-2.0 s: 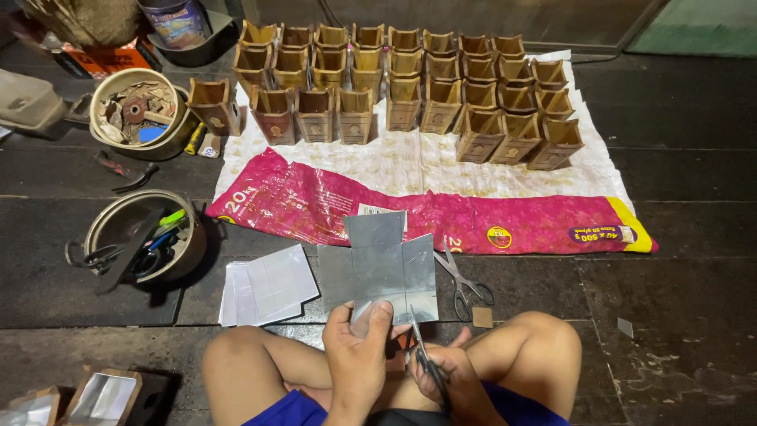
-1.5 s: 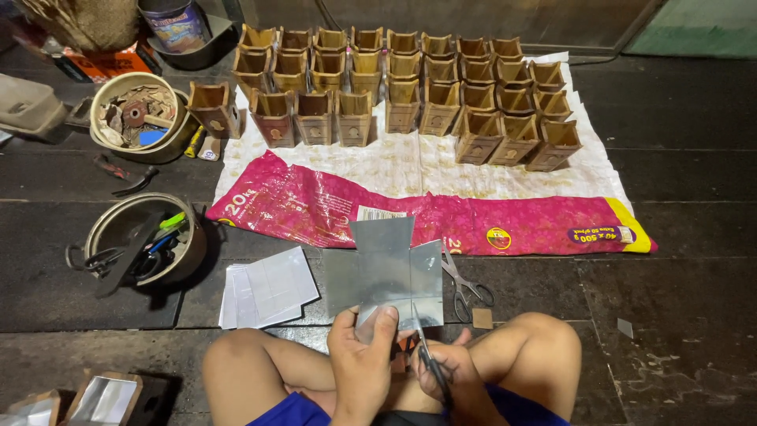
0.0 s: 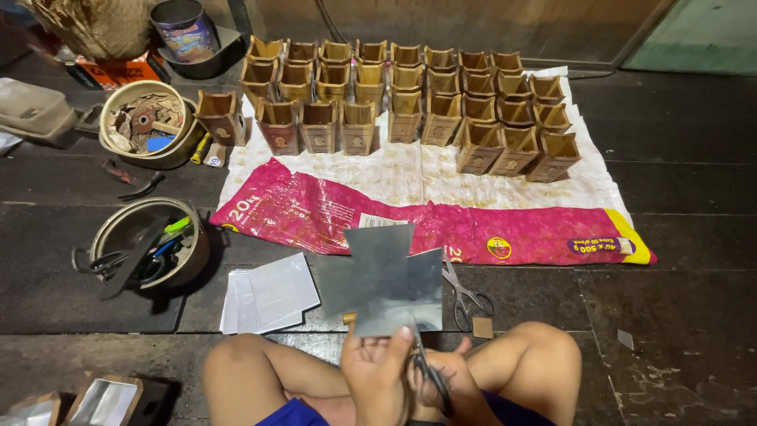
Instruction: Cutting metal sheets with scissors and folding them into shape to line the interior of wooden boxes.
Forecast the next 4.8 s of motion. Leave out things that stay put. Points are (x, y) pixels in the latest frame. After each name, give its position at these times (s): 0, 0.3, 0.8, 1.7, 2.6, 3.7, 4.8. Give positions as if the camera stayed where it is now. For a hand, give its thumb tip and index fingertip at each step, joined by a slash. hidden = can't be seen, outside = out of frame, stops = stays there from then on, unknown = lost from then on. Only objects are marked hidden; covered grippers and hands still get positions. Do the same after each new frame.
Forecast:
cross-shaped metal sheet: (381, 282) (372, 262) (406, 268) (411, 268) (420, 273) (416, 272) (417, 297)
left hand: (402, 335)/(384, 314) (369, 312)/(362, 295) (386, 314)/(386, 291) (389, 313)/(388, 292) (399, 321)/(396, 300) (396, 319)/(394, 301) (392, 324)/(391, 320)
right hand: (421, 378)/(420, 389) (422, 381)/(425, 394) (418, 378)/(415, 385) (420, 378)/(419, 386) (424, 373)/(425, 388) (421, 379)/(428, 387) (439, 358)/(434, 357)

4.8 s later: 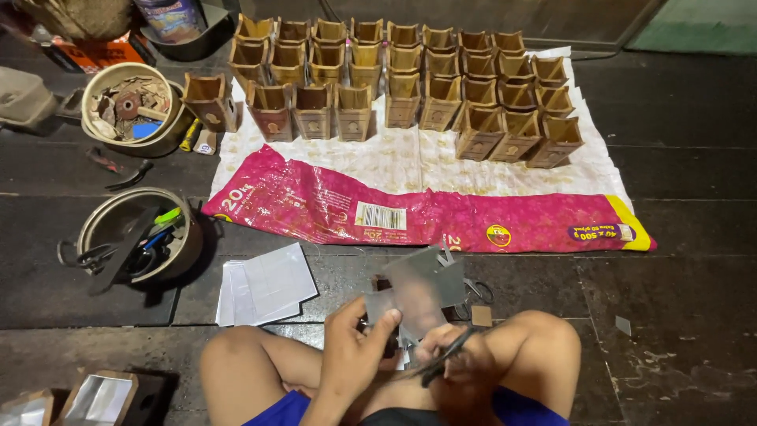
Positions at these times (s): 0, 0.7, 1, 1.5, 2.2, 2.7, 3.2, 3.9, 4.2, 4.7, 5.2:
cross-shaped metal sheet: (416, 290) (321, 275) (316, 283) (313, 283) (297, 296) (311, 302) (340, 301) (333, 299) (356, 310) (357, 315) (356, 317)
black-handled scissors: (439, 357) (456, 300) (439, 294) (434, 296) hidden hidden (413, 284) (413, 284) (413, 284) hidden hidden
open wooden box: (383, 285) (383, 285) (383, 285) (383, 285) (375, 299) (371, 288) stops
small brown square template: (481, 316) (481, 316) (481, 316) (481, 316) (481, 316) (481, 316) (467, 314) (443, 310) (375, 310) (366, 318) (365, 322)
left hand: (391, 317)/(390, 313) (310, 295)/(313, 290) (302, 303)/(305, 298) (304, 307)/(304, 300) (290, 323)/(290, 316) (304, 333)/(294, 320) (329, 329)/(330, 306) (330, 333)/(321, 335) (358, 342)/(357, 343) (363, 343)/(355, 314) (365, 346)/(351, 306)
right hand: (438, 351)/(433, 349) (458, 321)/(481, 319) (450, 312)/(467, 303) (449, 312)/(460, 301) (414, 297)/(415, 283) (417, 272)/(420, 262) (478, 313)/(478, 309) (435, 324)/(452, 286) (373, 318)/(386, 303) (362, 328)/(376, 311) (363, 326)/(371, 321)

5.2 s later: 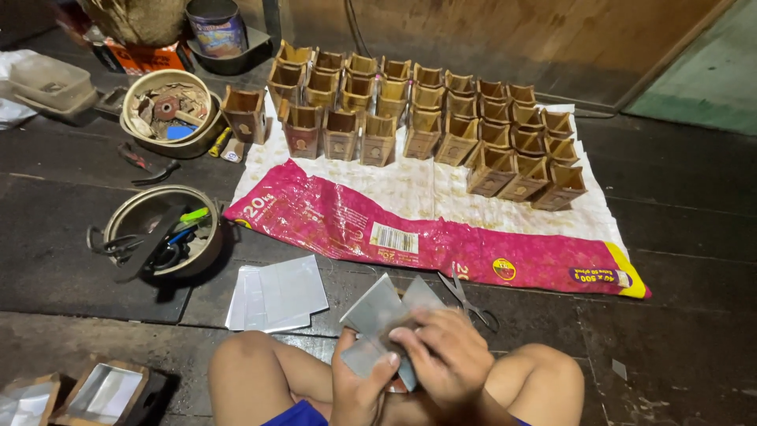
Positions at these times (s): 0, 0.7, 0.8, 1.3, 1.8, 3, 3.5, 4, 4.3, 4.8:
cross-shaped metal sheet: (386, 328) (403, 333) (404, 334) (403, 335) (404, 334) (397, 333) (401, 352) (407, 338) stops
left hand: (389, 358)/(376, 318) (391, 348)/(383, 328) (391, 349)/(382, 332) (390, 348)/(382, 336) (391, 348)/(380, 337) (396, 350)/(380, 344) (385, 348)/(377, 324) (381, 348)/(369, 309) (381, 344)/(379, 323) (384, 342)/(380, 324)
right hand: (397, 335)/(407, 330) (425, 348)/(435, 308) (427, 347)/(428, 315) (428, 344)/(423, 321) (428, 350)/(422, 322) (427, 334)/(429, 337) (425, 345)/(430, 301) (421, 350)/(424, 318) stops

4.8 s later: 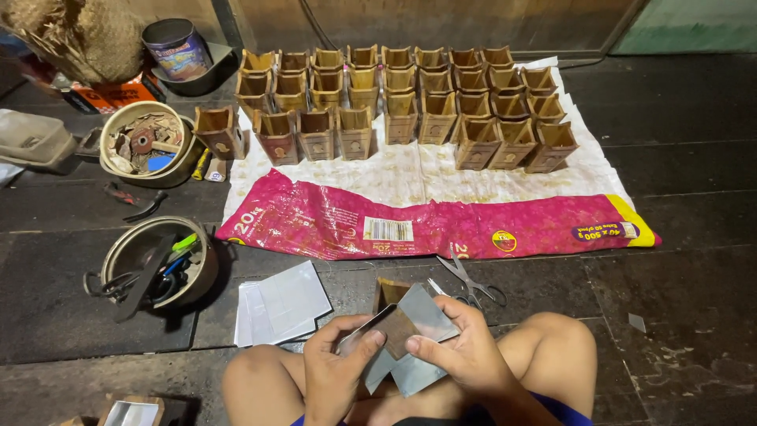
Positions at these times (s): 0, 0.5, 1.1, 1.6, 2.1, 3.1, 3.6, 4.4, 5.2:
left hand: (378, 341)/(374, 323) (378, 341)/(374, 324) (381, 343)/(374, 325) (382, 344)/(374, 325) (392, 346)/(381, 327) (386, 333)/(375, 312) (395, 332)/(386, 311) stops
right hand: (415, 348)/(413, 317) (414, 350)/(412, 318) (418, 349)/(412, 316) (419, 350)/(412, 315) (424, 342)/(422, 329) (429, 338)/(441, 278) (422, 335)/(422, 307) stops

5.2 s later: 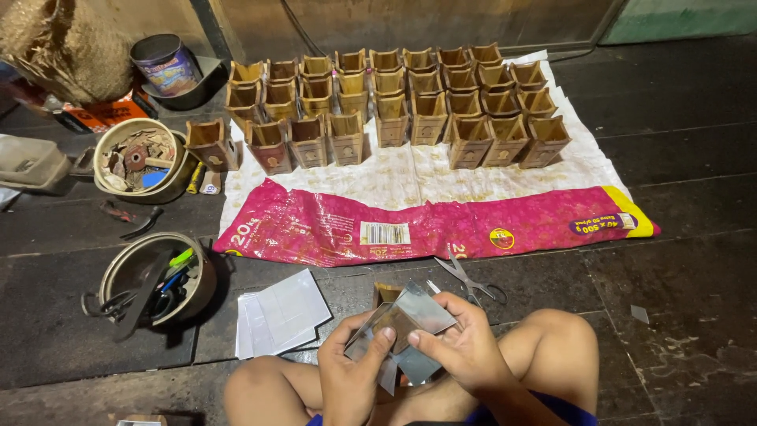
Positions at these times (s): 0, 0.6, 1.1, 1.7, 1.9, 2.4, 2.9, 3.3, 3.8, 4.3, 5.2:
right hand: (418, 343)/(417, 315) (418, 341)/(417, 316) (417, 337)/(411, 327) (411, 331)/(401, 321) (411, 328)/(403, 320) (418, 333)/(431, 280) (412, 345)/(415, 312) (411, 344)/(410, 316) (414, 344)/(414, 318) (414, 344)/(415, 318) (415, 350)/(418, 323)

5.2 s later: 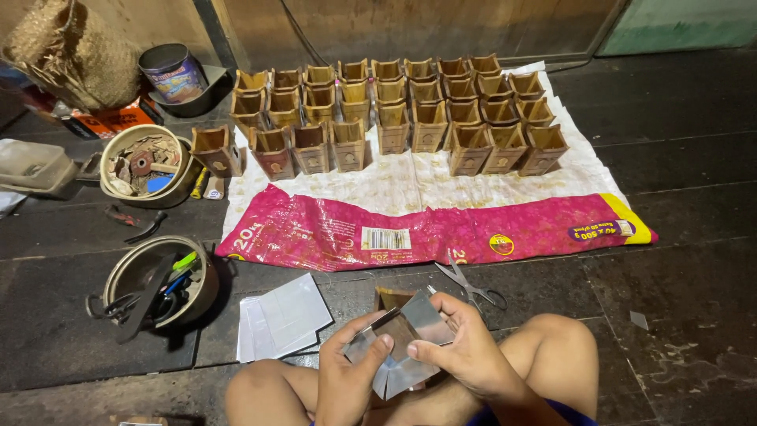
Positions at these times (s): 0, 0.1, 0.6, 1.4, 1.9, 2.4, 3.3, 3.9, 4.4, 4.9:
cross-shaped metal sheet: (400, 340) (400, 339) (401, 344) (409, 357) (414, 358) (445, 365) (437, 342) (432, 344) (433, 345) (425, 347)
left hand: (388, 344)/(387, 319) (388, 345)/(387, 319) (390, 345)/(385, 321) (400, 356)/(398, 321) (405, 359)/(410, 334) (419, 382)/(432, 351) (421, 351)/(417, 304) (420, 350)/(424, 317) (430, 346)/(428, 321) (425, 352)/(421, 325)
right hand: (414, 352)/(418, 326) (414, 353)/(417, 325) (415, 348)/(422, 331) (426, 353)/(427, 337) (427, 357)/(427, 334) (453, 376)/(446, 352) (449, 342)/(445, 322) (442, 351)/(440, 334) (438, 366)/(439, 339) (432, 359)/(428, 344)

